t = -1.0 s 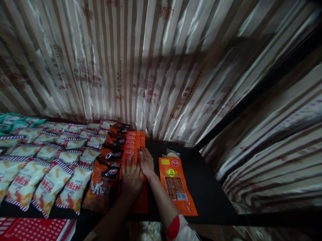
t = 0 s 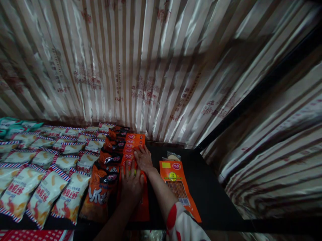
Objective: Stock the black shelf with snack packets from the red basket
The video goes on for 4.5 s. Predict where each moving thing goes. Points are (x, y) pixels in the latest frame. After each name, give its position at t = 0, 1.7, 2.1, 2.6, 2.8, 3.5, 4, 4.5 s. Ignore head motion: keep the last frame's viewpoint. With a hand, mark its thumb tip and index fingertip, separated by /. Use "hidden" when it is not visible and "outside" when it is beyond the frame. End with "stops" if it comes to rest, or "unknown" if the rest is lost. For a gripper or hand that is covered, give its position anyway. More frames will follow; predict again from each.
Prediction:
left hand: (142, 175)/(141, 166) (143, 173)/(141, 162) (142, 173)/(140, 162) (142, 174)/(140, 164) (141, 175)/(141, 166) (141, 175)/(137, 166) (143, 186)/(145, 177) outside/(169, 222)
right hand: (135, 152)/(134, 149) (145, 143)/(144, 143) (145, 142)/(144, 143) (134, 150)/(132, 147) (135, 151)/(133, 146) (150, 190)/(144, 179) (156, 205)/(149, 193) (184, 227)/(181, 210)

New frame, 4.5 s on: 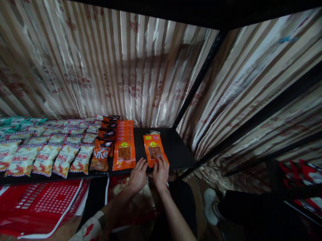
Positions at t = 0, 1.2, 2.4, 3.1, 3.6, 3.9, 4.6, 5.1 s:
orange spicy-strip snack packet: (155, 151) (153, 155) (143, 171) (135, 172) (133, 173) (131, 169) (127, 160) (126, 158)
left hand: (143, 172)/(148, 163) (149, 172)/(147, 163) (135, 170)/(138, 171) (127, 162)/(127, 164) unknown
right hand: (157, 164)/(157, 158) (155, 172)/(154, 166) (147, 171)/(148, 169) (140, 171)/(141, 170) (138, 167)/(139, 167) (138, 163)/(137, 162) (135, 154)/(136, 149) (134, 152)/(135, 146)

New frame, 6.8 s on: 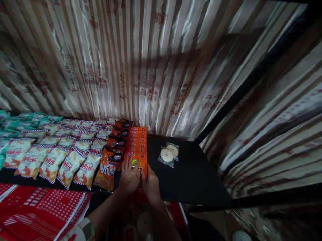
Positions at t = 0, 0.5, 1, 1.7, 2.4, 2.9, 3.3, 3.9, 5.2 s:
left hand: (139, 168)/(140, 161) (140, 169)/(140, 161) (139, 170)/(139, 160) (139, 171)/(139, 161) (139, 171)/(139, 161) (138, 170)/(138, 161) (139, 164)/(139, 155) stops
right hand: (144, 171)/(146, 164) (145, 172)/(147, 164) (143, 165)/(143, 156) (144, 165)/(143, 157) (143, 165)/(144, 156) (143, 165)/(144, 156) (143, 165)/(144, 157) (143, 164)/(144, 156) (144, 151)/(145, 146)

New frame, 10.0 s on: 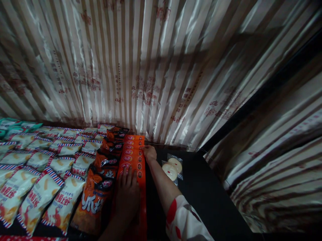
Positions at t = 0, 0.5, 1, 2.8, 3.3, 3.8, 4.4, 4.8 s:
left hand: (137, 186)/(137, 173) (137, 185)/(137, 174) (137, 183)/(137, 172) (143, 158)/(143, 150) (144, 158)/(143, 150) (144, 158)/(143, 150) (142, 156)/(141, 149) (141, 156)/(140, 149)

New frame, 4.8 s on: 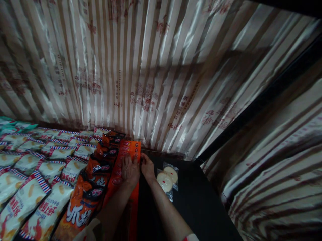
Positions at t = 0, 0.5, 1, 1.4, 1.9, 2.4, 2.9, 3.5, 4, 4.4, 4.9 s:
orange spicy-strip snack packet: (120, 210) (120, 210) (120, 210) (120, 210) (120, 210) (120, 210) (120, 210) (118, 213) (118, 215) stops
right hand: (144, 160)/(140, 154) (145, 171)/(140, 164) (135, 187)/(128, 186) (135, 186)/(131, 179) (138, 182)/(138, 174) (141, 193)/(143, 184) (135, 197)/(136, 186) (135, 193)/(136, 182) (135, 181)/(137, 173) (135, 176)/(137, 169) (138, 166)/(140, 162)

